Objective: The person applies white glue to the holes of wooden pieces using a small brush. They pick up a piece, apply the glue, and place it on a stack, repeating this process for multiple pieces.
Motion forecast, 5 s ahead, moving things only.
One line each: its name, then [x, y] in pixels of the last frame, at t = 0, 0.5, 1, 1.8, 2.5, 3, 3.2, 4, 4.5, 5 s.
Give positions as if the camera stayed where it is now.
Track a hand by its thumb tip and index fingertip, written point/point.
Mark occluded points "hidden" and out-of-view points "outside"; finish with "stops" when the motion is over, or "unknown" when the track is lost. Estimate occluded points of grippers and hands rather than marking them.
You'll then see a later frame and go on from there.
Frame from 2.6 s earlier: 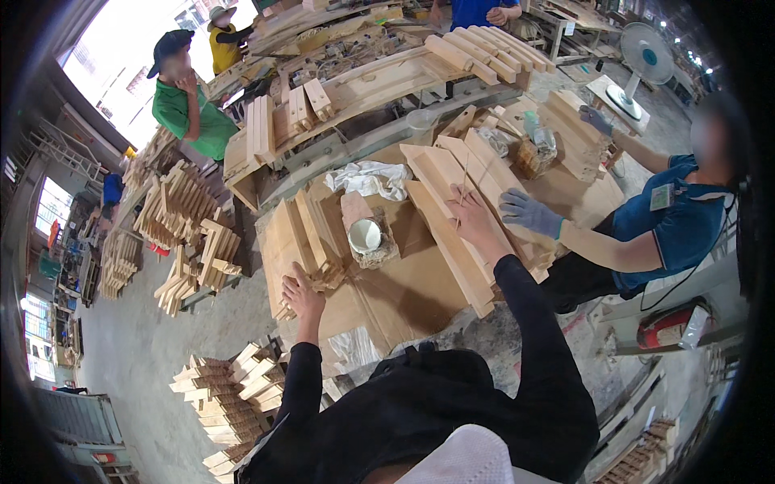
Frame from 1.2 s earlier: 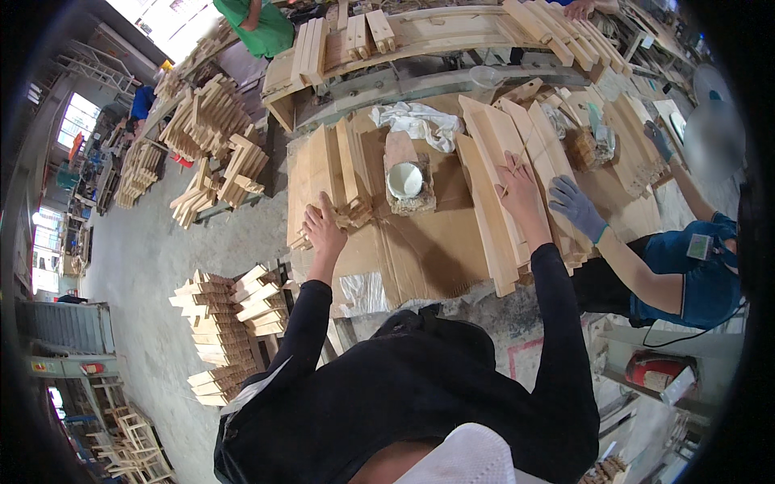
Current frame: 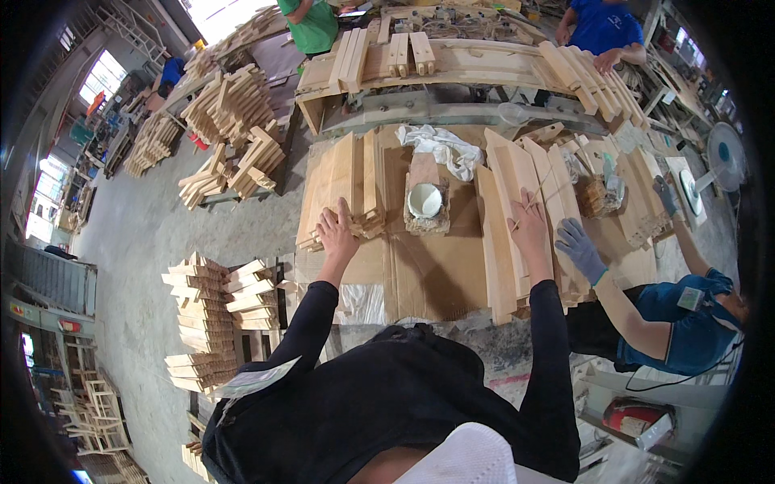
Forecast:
left hand: [354, 237]/[338, 199] [353, 237]/[337, 199] [352, 239]/[336, 200] [350, 238]/[336, 199] [349, 235]/[333, 195] [349, 238]/[333, 198] [350, 237]/[334, 198] [353, 239]/[336, 199] [354, 238]/[334, 199] [458, 112]/[448, 57]

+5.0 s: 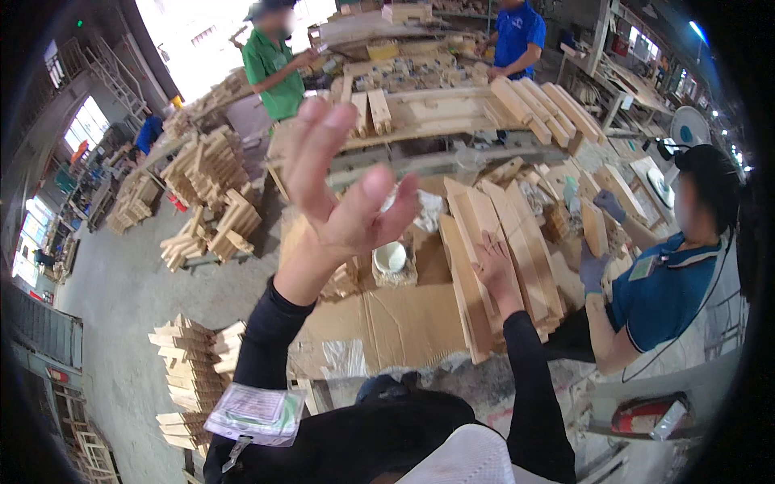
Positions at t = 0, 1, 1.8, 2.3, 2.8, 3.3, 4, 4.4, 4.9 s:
left hand: [395, 178]/[365, 144] [325, 262]/[309, 244] [326, 262]/[310, 245] unknown

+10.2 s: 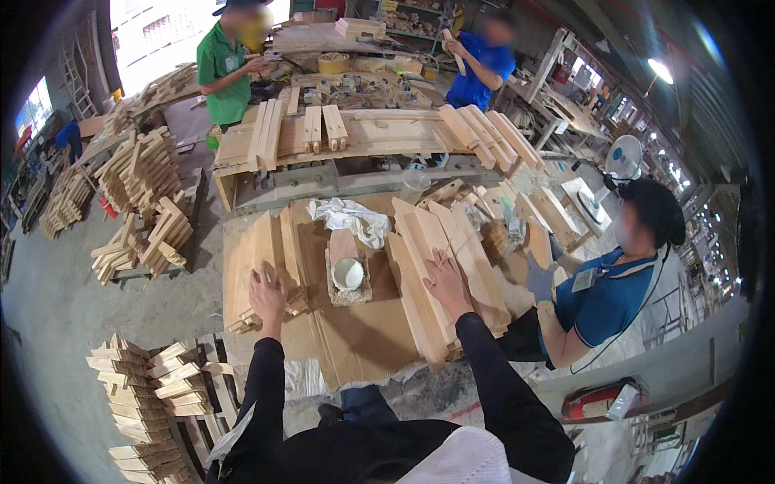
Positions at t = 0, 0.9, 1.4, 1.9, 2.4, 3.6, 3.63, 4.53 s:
thin wooden glue brush: [451, 261] [447, 268] [448, 264] [449, 273] [452, 273] [449, 281] [448, 283] [455, 278]
left hand: [278, 281]/[260, 263] [274, 285]/[257, 267] [276, 284]/[259, 264] [278, 297]/[258, 274] [287, 366]/[280, 352] [288, 277]/[276, 262] stops
right hand: [426, 281]/[427, 261] [422, 285]/[424, 265] [424, 284]/[426, 264] [429, 295]/[429, 270] [434, 296]/[431, 271] [431, 302]/[431, 280] [432, 303]/[432, 280] [438, 299]/[435, 276]

